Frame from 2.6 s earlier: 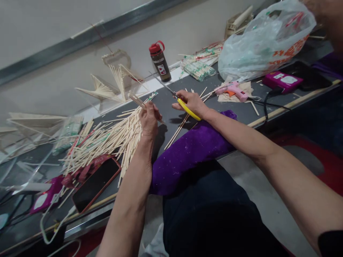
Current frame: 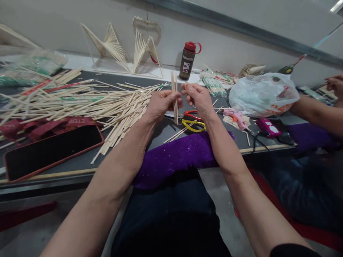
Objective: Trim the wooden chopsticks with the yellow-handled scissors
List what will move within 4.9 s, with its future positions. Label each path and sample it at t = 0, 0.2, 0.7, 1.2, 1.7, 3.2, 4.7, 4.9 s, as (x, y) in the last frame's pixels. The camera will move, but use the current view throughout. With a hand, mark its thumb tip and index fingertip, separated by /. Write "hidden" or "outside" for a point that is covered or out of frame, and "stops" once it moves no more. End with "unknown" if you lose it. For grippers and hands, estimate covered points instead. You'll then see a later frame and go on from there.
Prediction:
yellow-handled scissors: (188, 121) (188, 121) (188, 121) (185, 119) (191, 107) (193, 109) (192, 111) (191, 111)
bundle of wooden chopsticks: (175, 99) (163, 91) (152, 85) (167, 91) (181, 117) (171, 106) (163, 102) (162, 102)
single wooden chopstick: (176, 134) (176, 134) (176, 134) (176, 134) (176, 134) (178, 126) (171, 111) (167, 109)
left hand: (181, 93)/(180, 98) (166, 84)/(168, 88) (151, 75)/(155, 78) (177, 99)/(172, 103) (181, 130)/(176, 129) (173, 119)/(172, 120) (176, 109)/(174, 110) (174, 104)/(173, 104)
right hand: (184, 84)/(182, 91) (176, 97)/(177, 105) (177, 111)/(180, 115) (190, 123)/(189, 113) (194, 110)/(196, 99) (196, 110)/(198, 103) (195, 114)/(197, 107) (193, 115)/(196, 108)

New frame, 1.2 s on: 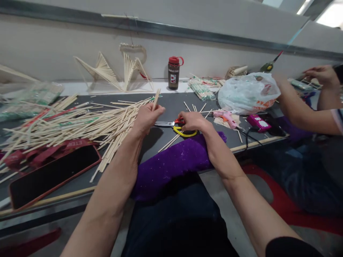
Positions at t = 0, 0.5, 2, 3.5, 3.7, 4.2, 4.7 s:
yellow-handled scissors: (177, 126) (181, 115) (183, 116) (183, 118) (182, 118) (187, 127) (187, 127)
bundle of wooden chopsticks: (155, 104) (173, 125) (161, 117) (153, 115) (151, 115) (160, 112) (161, 116)
single wooden chopstick: (169, 142) (169, 142) (172, 134) (163, 121) (159, 120) (167, 109) (167, 107)
left hand: (165, 110)/(161, 114) (174, 138)/(170, 137) (165, 129)/(164, 129) (165, 120)/(164, 120) (163, 115)/(162, 115) (171, 111)/(169, 119) (173, 116)/(174, 122)
right hand: (182, 129)/(180, 120) (184, 117)/(185, 106) (186, 117)/(188, 110) (186, 120)/(187, 113) (185, 121)/(187, 114) (162, 105)/(162, 110) (163, 108)/(162, 110)

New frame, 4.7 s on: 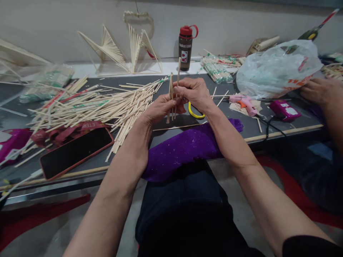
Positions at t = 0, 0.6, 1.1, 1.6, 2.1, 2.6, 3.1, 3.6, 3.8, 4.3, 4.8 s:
single wooden chopstick: (177, 87) (174, 92) (173, 94) (174, 96) (174, 95) (175, 95) (177, 97) (177, 97) (179, 93) stops
left hand: (184, 98)/(184, 105) (182, 108)/(184, 111) (183, 109)/(184, 113) (184, 109)/(185, 113) (186, 109)/(186, 112) (188, 109)/(186, 114) (191, 113)/(190, 116) (189, 112)/(187, 116) (185, 111)/(185, 112) (182, 114)/(183, 114) (182, 114)/(182, 114)
right hand: (173, 87)/(172, 90) (171, 93)/(173, 99) (171, 95)/(172, 100) (170, 98)/(173, 103) (170, 97)/(175, 104) (171, 97)/(177, 103) (171, 104)/(171, 105) (171, 102)/(177, 106) (171, 96)/(180, 102) stops

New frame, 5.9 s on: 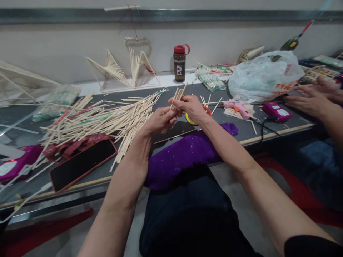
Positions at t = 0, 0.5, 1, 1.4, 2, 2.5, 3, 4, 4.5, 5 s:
yellow-handled scissors: (194, 116) (194, 116) (194, 116) (190, 113) (182, 95) (178, 105) (184, 105) (189, 107) stops
bundle of wooden chopsticks: (173, 109) (172, 115) (165, 112) (163, 106) (153, 95) (156, 97) (158, 97) (162, 101) (162, 102) (164, 104)
single wooden chopstick: (176, 106) (175, 112) (170, 107) (167, 101) (156, 89) (160, 90) (161, 91) (167, 98) stops
left hand: (180, 110)/(180, 118) (180, 113)/(181, 117) (176, 103)/(175, 113) (169, 102)/(171, 110) (157, 95)/(160, 104) (158, 99)/(161, 105) (158, 99)/(160, 104) (167, 104)/(167, 112) stops
right hand: (172, 100)/(171, 103) (172, 96)/(173, 102) (182, 102)/(182, 101) (193, 116)/(193, 104) (182, 101)/(182, 86) (179, 118)/(176, 100) (178, 120)/(175, 100) (180, 118)/(178, 105) (186, 114)/(176, 103) (185, 113)/(177, 105)

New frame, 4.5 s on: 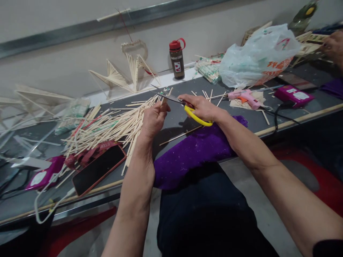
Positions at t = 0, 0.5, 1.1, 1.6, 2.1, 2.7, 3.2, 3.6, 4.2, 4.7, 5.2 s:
bundle of wooden chopsticks: (162, 103) (164, 105) (165, 103) (167, 104) (164, 101) (163, 103) (164, 111) (164, 108) (161, 108) (157, 112) (162, 111)
left hand: (167, 104)/(169, 112) (168, 104)/(170, 113) (168, 103)/(171, 112) (172, 106)/(173, 115) (169, 105)/(170, 114) (169, 106)/(170, 114) (172, 110)/(174, 118) (171, 107)/(170, 116) (169, 107)/(169, 115) (159, 97)/(163, 103) (167, 99)/(169, 105)
right hand: (188, 112)/(176, 101) (187, 111)/(178, 104) (180, 118)/(177, 102) (180, 119)/(176, 104) (185, 113)/(178, 106) (188, 110)/(182, 106) (186, 116)/(178, 105) (189, 112)/(181, 108) (185, 110)/(181, 101) (182, 109)/(184, 100) (183, 108)/(186, 100)

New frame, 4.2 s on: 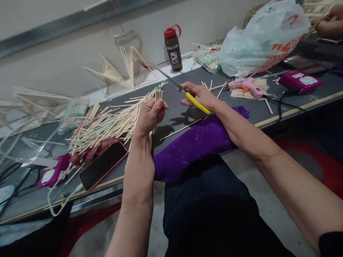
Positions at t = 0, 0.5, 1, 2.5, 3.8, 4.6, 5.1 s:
yellow-handled scissors: (186, 93) (183, 94) (183, 95) (191, 106) stops
bundle of wooden chopsticks: (158, 102) (154, 106) (159, 105) (163, 101) (163, 105) (163, 105) (163, 108)
single wooden chopstick: hidden hidden hidden (172, 93) (168, 96) (167, 97) (164, 101)
left hand: (165, 100)/(166, 108) (155, 90)/(160, 97) (164, 92)/(166, 98) (172, 86)/(171, 93) (164, 91)/(171, 82) (164, 92)/(170, 84) (166, 95)/(174, 92)
right hand: (183, 103)/(179, 94) (181, 102)/(182, 92) (181, 101)/(184, 92) (184, 89)/(185, 88) (163, 94)/(162, 93) (166, 100)/(164, 101) (167, 106)/(169, 111)

